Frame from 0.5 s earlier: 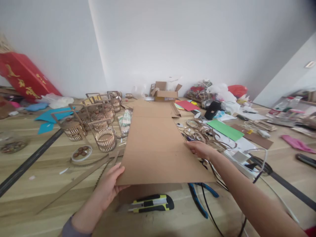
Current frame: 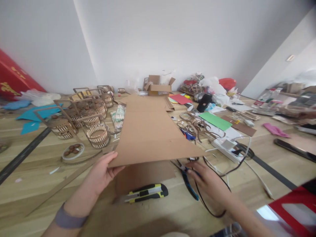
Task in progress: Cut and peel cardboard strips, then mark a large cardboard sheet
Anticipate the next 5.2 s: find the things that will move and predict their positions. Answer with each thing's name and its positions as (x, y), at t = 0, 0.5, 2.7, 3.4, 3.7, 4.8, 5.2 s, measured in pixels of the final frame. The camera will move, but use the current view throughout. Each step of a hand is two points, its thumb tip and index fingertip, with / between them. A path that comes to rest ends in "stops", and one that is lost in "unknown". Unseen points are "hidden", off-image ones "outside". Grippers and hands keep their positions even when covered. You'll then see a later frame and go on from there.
large brown cardboard sheet: (147, 132) (149, 129) (149, 128) (162, 100) (163, 107) (150, 133) (147, 131)
left hand: (118, 156)/(119, 151) (116, 150)/(121, 143) unknown
right hand: (188, 172)/(184, 169) (156, 196)/(150, 181) (175, 135)/(159, 143) (178, 99)/(180, 102) (178, 112)/(181, 117) (177, 180)/(176, 171) (165, 161)/(156, 154)

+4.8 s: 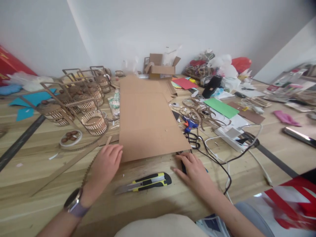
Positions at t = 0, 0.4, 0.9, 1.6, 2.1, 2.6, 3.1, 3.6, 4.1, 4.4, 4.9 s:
large brown cardboard sheet: (147, 120) (145, 118) (144, 103) (146, 116) (146, 120) stops
long metal ruler: hidden hidden (135, 147) (130, 102) (151, 136) (149, 140) (149, 140) (147, 142) (149, 149) (153, 148) (156, 151)
left hand: (121, 152)/(124, 148) (111, 142)/(117, 138) (102, 146)/(112, 142) (107, 138)/(110, 133) (131, 151)/(129, 141) (117, 154)/(127, 143) (97, 158)/(108, 147) (115, 151)/(114, 142) (121, 163)/(121, 153) (123, 164)/(126, 154) (128, 162)/(136, 158)
right hand: (175, 166)/(175, 158) (164, 149)/(155, 142) (170, 122)/(160, 118) (157, 149)/(148, 141) (182, 157)/(182, 144) (184, 150)/(181, 141) (181, 152)/(175, 141) (165, 155)/(153, 149) (169, 164)/(165, 149) (172, 161)/(167, 147) (182, 158)/(181, 138)

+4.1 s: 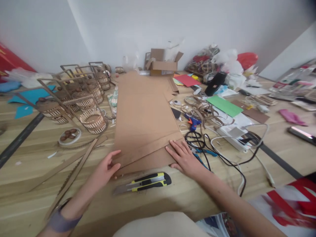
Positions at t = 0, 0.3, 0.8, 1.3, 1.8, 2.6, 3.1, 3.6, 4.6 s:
long metal ruler: (148, 149) (152, 148) (156, 152) (157, 151) (156, 153) (156, 152) (157, 152) (157, 152) (158, 150)
left hand: (120, 163)/(121, 152) (123, 163)/(126, 153) (127, 161)/(136, 157) (123, 161)/(135, 159) (123, 163)/(131, 161) (127, 169)/(131, 161) (127, 168)/(131, 161) (126, 170)/(128, 160) (129, 168)/(130, 160)
right hand: (169, 164)/(165, 148) (172, 160)/(168, 146) (182, 158)/(182, 138) (186, 154)/(181, 144) (185, 156)/(181, 146) (197, 143)/(197, 136) (186, 133)/(183, 130) (183, 142)/(177, 131) (180, 125)/(177, 122)

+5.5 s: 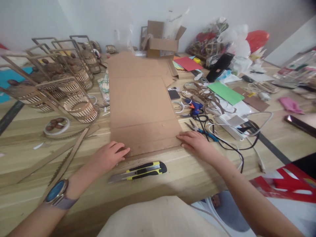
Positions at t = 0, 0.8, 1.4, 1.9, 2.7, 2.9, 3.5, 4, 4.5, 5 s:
large brown cardboard sheet: (141, 104) (141, 104) (141, 104) (141, 104) (141, 104) (141, 104) (141, 104) (143, 109) (145, 102) (144, 71)
long metal ruler: (152, 145) (151, 145) (156, 143) (156, 144) (153, 145) (151, 146) (155, 145) (156, 144) (161, 136) (161, 77)
left hand: (122, 154)/(128, 150) (114, 157)/(120, 154) (129, 152)/(137, 151) (129, 151)/(137, 153) unknown
right hand: (183, 143)/(177, 138) (188, 141)/(179, 137) (190, 141)/(180, 137) (190, 142)/(181, 138) (183, 143)/(181, 140) (180, 137)/(179, 137) (174, 114)/(174, 113) (172, 113)/(173, 115) (176, 106)/(176, 108) (166, 110)/(161, 110)

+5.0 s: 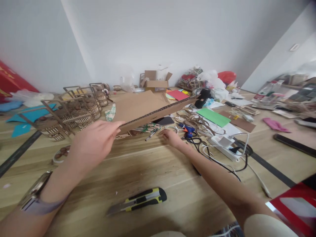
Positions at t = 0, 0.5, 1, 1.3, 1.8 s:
large brown cardboard sheet: (141, 109) (142, 116) (142, 132) stops
long metal ruler: (151, 115) (151, 129) (159, 164) (153, 168) (152, 168)
gray pen: (156, 133) (172, 142) (200, 158) (185, 157) (189, 158)
left hand: (116, 129)/(123, 124) (122, 142)/(132, 137) (131, 176)/(143, 169) (136, 186)/(140, 177) (122, 181)/(129, 180)
right hand: (162, 135)/(158, 135) (151, 155)/(150, 156) (194, 166)/(188, 166) (182, 165)/(182, 166) (186, 165)/(185, 166)

